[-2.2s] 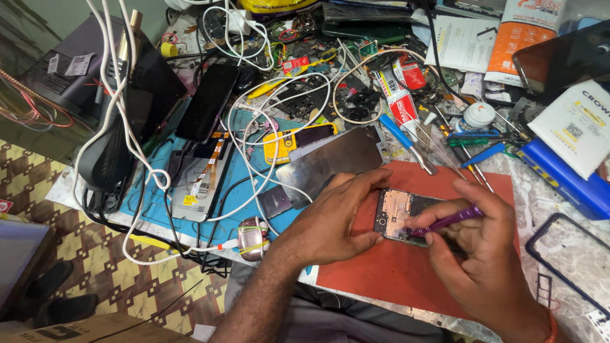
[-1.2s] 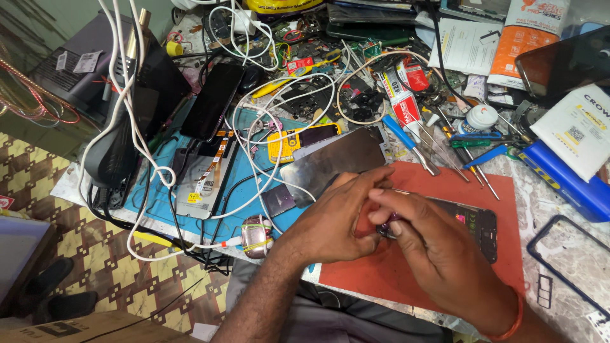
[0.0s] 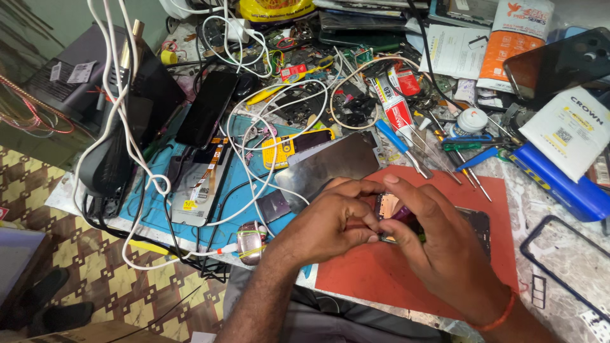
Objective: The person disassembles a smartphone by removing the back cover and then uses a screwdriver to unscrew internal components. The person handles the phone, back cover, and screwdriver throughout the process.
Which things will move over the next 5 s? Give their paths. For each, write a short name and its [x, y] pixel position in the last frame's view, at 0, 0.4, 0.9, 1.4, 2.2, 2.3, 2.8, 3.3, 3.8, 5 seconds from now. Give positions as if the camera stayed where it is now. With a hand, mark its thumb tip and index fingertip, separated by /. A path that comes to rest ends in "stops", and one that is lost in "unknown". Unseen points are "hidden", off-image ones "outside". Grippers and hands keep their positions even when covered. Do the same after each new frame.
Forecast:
purple precision screwdriver: [399, 215] [397, 217] [392, 215] [415, 217] [414, 201] [412, 201] [407, 207] [390, 207] [392, 196] [387, 213]
left hand: [376, 244]/[376, 231] [377, 242]/[368, 231] [376, 243]/[369, 231] [375, 242]/[373, 232] [349, 209]/[369, 195] [350, 212]/[371, 194] [370, 242]/[381, 169] [371, 242]/[378, 170] [371, 241]/[380, 167] [372, 245]/[375, 174]
right hand: [387, 230]/[389, 181] [388, 230]/[388, 182] [377, 233]/[384, 186] [407, 229]/[426, 184] [405, 211]/[429, 165] [404, 212]/[426, 167] [398, 221]/[414, 177] [386, 218]/[380, 187] [380, 210]/[386, 168] [382, 222]/[374, 182]

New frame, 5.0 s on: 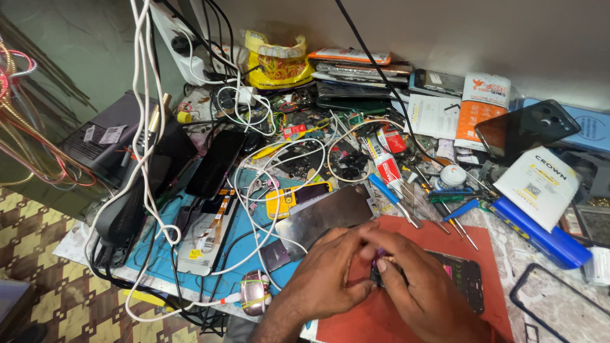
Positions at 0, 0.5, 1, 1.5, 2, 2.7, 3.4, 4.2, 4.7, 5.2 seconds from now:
purple precision screwdriver: [382, 256] [387, 250] [395, 248] [410, 242] [402, 247] [399, 248] [392, 242] [394, 244] [399, 244] [412, 220]
left hand: [370, 287]/[370, 221] [370, 286]/[372, 221] [370, 269]/[367, 258] [372, 269]/[369, 263] [367, 270]/[365, 250] [380, 270]/[377, 239] [385, 292]/[376, 224] [386, 293]/[371, 214] [386, 294]/[369, 216] [385, 293]/[366, 214]
right hand: [378, 265]/[369, 228] [382, 263]/[383, 221] [391, 263]/[395, 219] [407, 255]/[421, 210] [399, 260]/[410, 220] [385, 256]/[392, 222] [379, 249]/[382, 210] [391, 254]/[387, 215] [389, 256]/[402, 211] [406, 232]/[425, 187]

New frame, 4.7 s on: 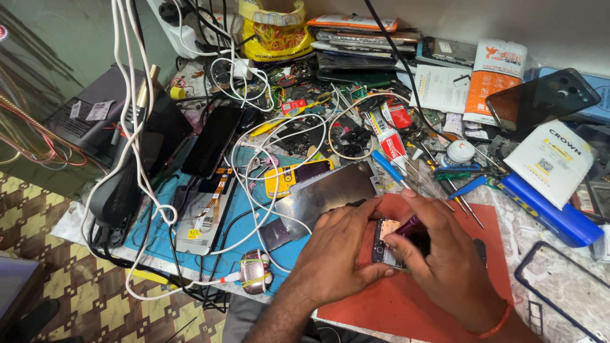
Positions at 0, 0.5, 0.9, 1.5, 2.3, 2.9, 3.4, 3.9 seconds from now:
purple precision screwdriver: [406, 227] [421, 201] [410, 199] [388, 200] [393, 191] stops
left hand: [391, 278]/[375, 197] [390, 277]/[371, 195] [388, 276]/[371, 194] [388, 277]/[367, 189] [392, 277]/[362, 184] stops
right hand: [395, 239]/[410, 192] [414, 214]/[435, 166] [404, 211]/[419, 166] [386, 203]/[375, 174] [383, 205]/[382, 163] [388, 208]/[387, 164] [389, 206]/[391, 161] [382, 209]/[389, 162]

